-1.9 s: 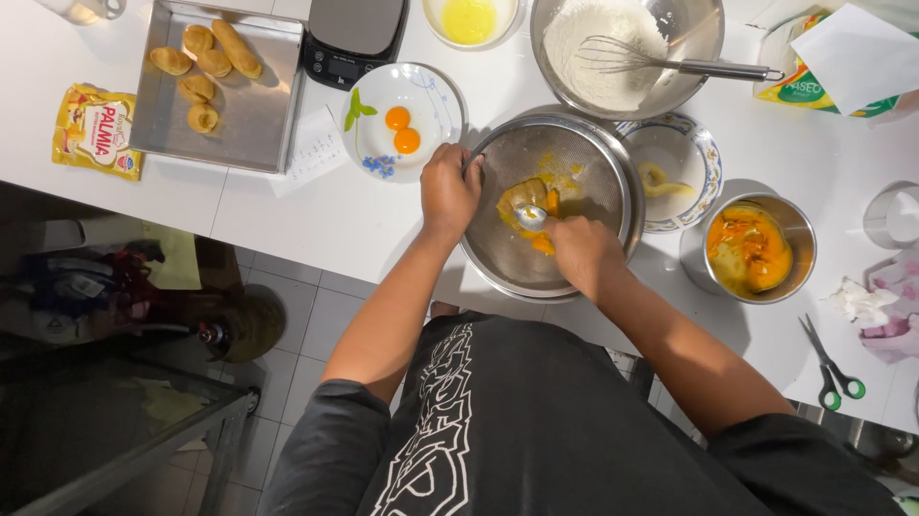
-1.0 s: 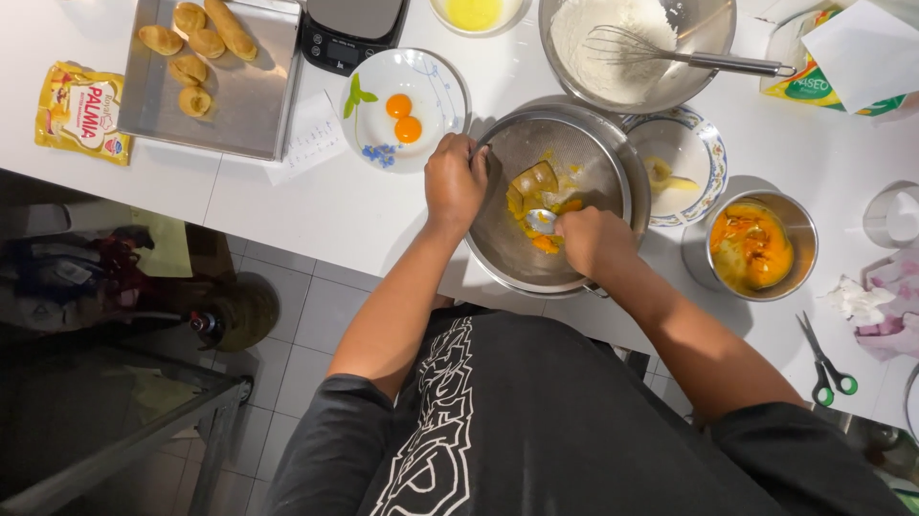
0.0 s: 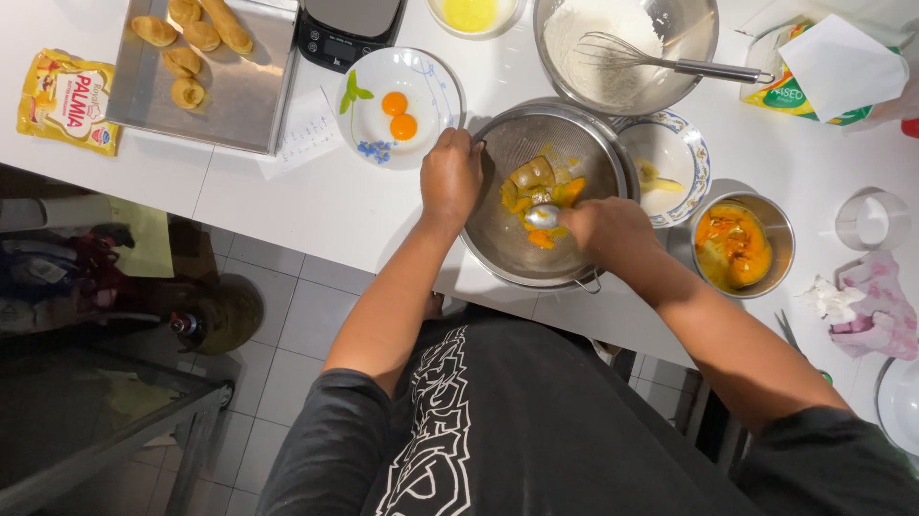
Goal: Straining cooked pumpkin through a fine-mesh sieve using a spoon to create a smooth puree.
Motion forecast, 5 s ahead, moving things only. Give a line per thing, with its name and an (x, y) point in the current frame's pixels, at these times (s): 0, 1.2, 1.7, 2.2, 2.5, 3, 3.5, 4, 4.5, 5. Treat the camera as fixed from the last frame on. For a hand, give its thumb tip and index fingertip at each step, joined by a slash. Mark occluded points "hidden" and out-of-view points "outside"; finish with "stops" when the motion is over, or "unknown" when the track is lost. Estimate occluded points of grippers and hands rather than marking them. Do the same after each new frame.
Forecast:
metal spoon: (551, 216) (568, 222) (576, 219) (576, 232) (570, 219) (572, 233) (555, 213) (564, 209) (586, 209) (573, 230)
right hand: (578, 226)/(575, 236) (592, 220)/(597, 237) (605, 228)/(606, 238) (602, 249)/(599, 243) (593, 232)/(593, 227) (592, 235)/(601, 247) (564, 208)/(568, 204) (570, 209)/(574, 204) (614, 222)/(615, 231) (599, 233)/(604, 248)

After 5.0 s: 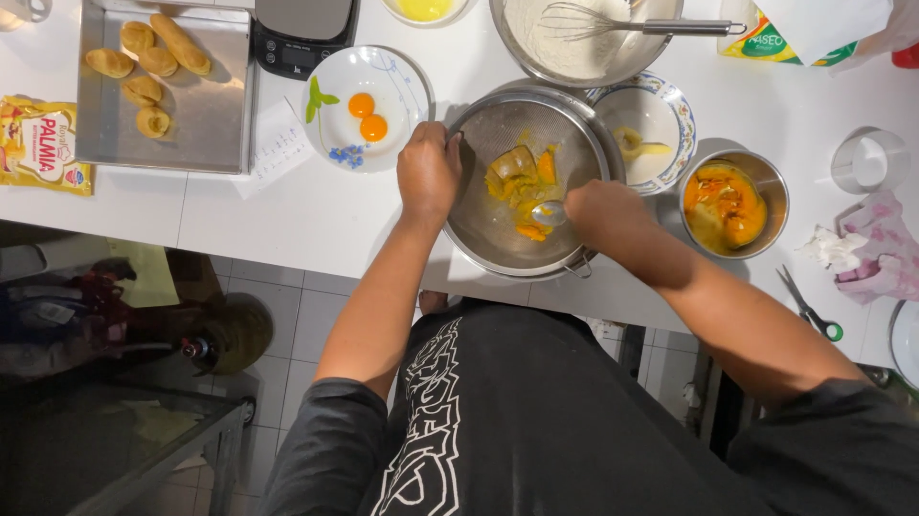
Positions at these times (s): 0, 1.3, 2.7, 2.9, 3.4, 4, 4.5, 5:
metal fine-mesh sieve: (523, 185) (530, 189) (506, 104) (474, 152) (384, 160) (415, 169) (423, 181) (373, 190)
metal spoon: (557, 212) hidden (764, 136) (650, 236) (595, 241) (594, 227) (641, 203) (582, 182)
left hand: (452, 138)/(446, 146) (456, 136)/(446, 149) (432, 58)/(417, 89) (428, 92)/(419, 138) (366, 111)/(363, 126) (411, 88)/(389, 124) (393, 92)/(389, 124) (309, 118)/(318, 141)
right hand: (584, 211)/(590, 227) (644, 221)/(651, 226) (656, 223)/(713, 228) (596, 300)/(631, 306) (607, 262)/(582, 235) (611, 248)/(584, 231) (666, 233)/(629, 212) (609, 211)/(598, 201)

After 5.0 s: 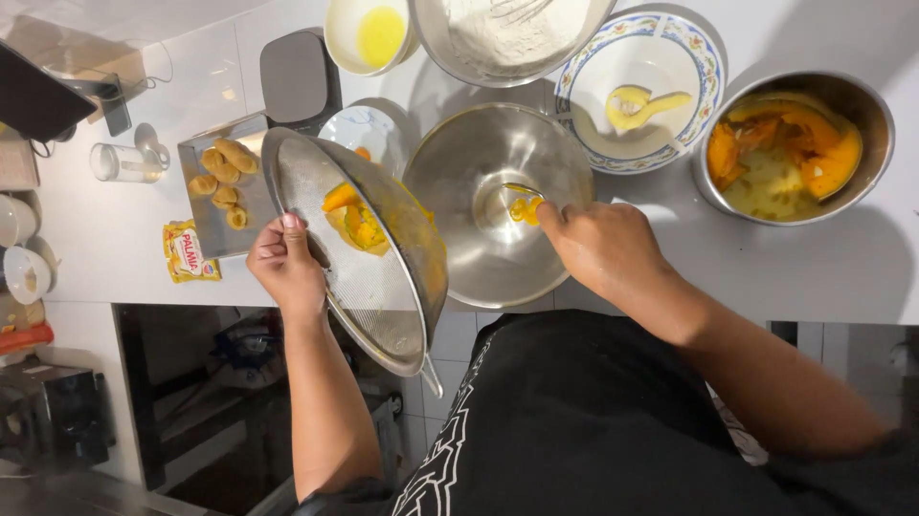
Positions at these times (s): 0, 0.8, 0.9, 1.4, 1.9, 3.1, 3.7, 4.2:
metal fine-mesh sieve: (356, 251) (498, 196) (500, 197) (492, 205) (490, 211) (486, 208) (485, 201) (488, 199)
metal spoon: (534, 199) (611, 196) (609, 200) (482, 222) (502, 202) (503, 195) (512, 191) (516, 191)
left hand: (282, 214)/(296, 229) (403, 177)/(408, 188) (407, 178)/(410, 188) (410, 181)/(401, 183) (407, 187)/(400, 193) (413, 185)/(411, 193) (411, 168)/(403, 173) (418, 162)/(407, 169)
right hand: (575, 222)/(557, 215) (619, 232)/(609, 222) (614, 237)/(605, 227) (510, 241)/(514, 239) (517, 215)/(534, 230) (529, 208)/(528, 194) (530, 201)/(535, 184) (533, 201)/(541, 189)

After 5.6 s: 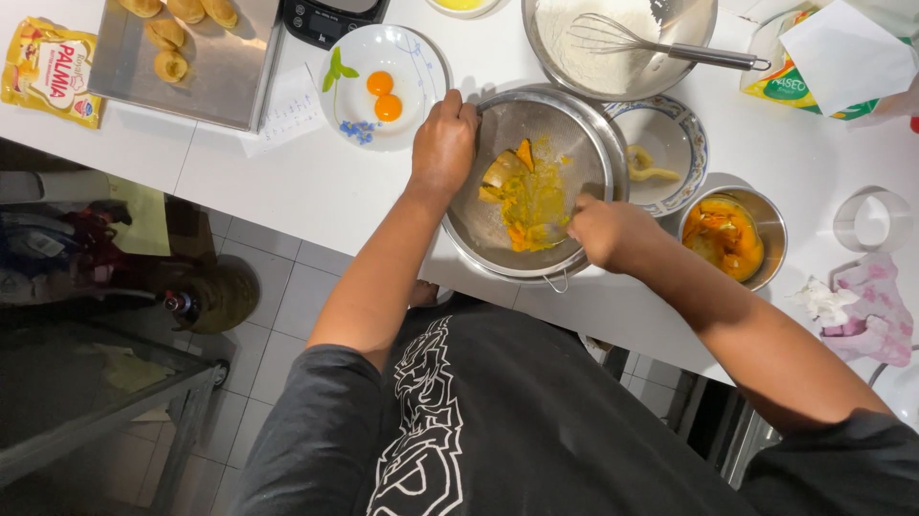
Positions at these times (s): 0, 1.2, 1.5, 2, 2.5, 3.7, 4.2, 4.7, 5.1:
metal spoon: (561, 226) (566, 225) (565, 192) (528, 189) (547, 159) (551, 157) (570, 168) (560, 209) (565, 211)
left hand: (459, 120)/(462, 130) (470, 117)/(464, 128) stops
right hand: (599, 240)/(593, 254) (613, 239)/(605, 238) (574, 217)/(577, 225) (553, 207)/(546, 206) (575, 184)/(565, 179) (568, 195)/(555, 168) (575, 199)/(580, 201) (580, 225)/(577, 228) (575, 220)/(571, 223)

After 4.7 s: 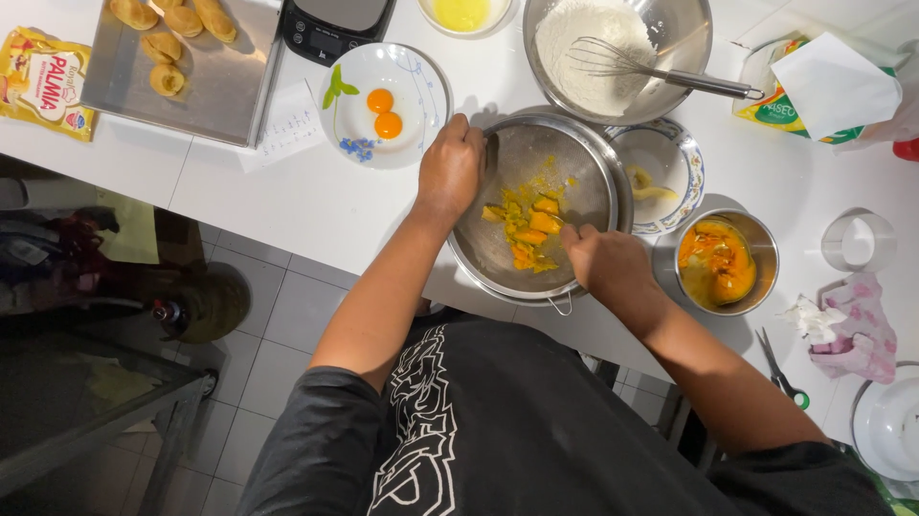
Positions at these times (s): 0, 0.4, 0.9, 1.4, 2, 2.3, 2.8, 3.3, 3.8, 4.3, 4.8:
metal spoon: (561, 229) (566, 230) (560, 177) (548, 196) (561, 209) (553, 198) (564, 188) (566, 181) (576, 190) (567, 193) (576, 208)
right hand: (582, 245)/(579, 248) (576, 239)/(571, 242) (577, 208)/(573, 196) (581, 215)/(566, 207) (579, 214)/(588, 223) (579, 232)/(588, 242) (593, 202)/(595, 208) (591, 203)/(592, 210) (602, 203)/(597, 205) (600, 217)/(595, 212) (604, 215)/(603, 219)

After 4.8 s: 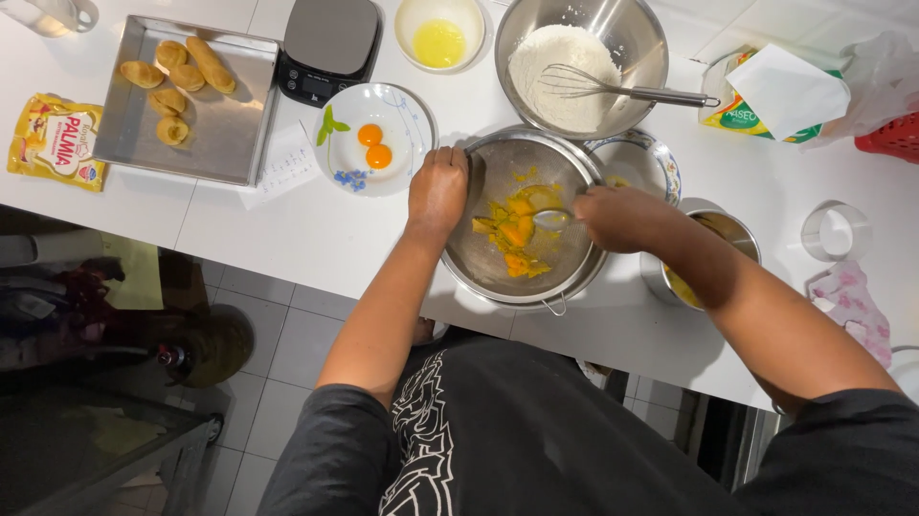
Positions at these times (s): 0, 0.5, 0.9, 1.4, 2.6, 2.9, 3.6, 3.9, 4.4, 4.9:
metal spoon: (559, 218) (560, 208) (559, 219) (562, 245) (555, 213) (563, 228) (543, 210) (550, 211) (537, 208) (556, 241)
right hand: (585, 222)/(585, 226) (590, 212)/(589, 216) (588, 218)/(586, 225) (583, 244)/(590, 247) (587, 219)/(587, 227) (582, 231)/(590, 234) (577, 225)/(579, 229) (580, 217)/(582, 216) (574, 205)/(560, 210) (572, 224)/(565, 235)

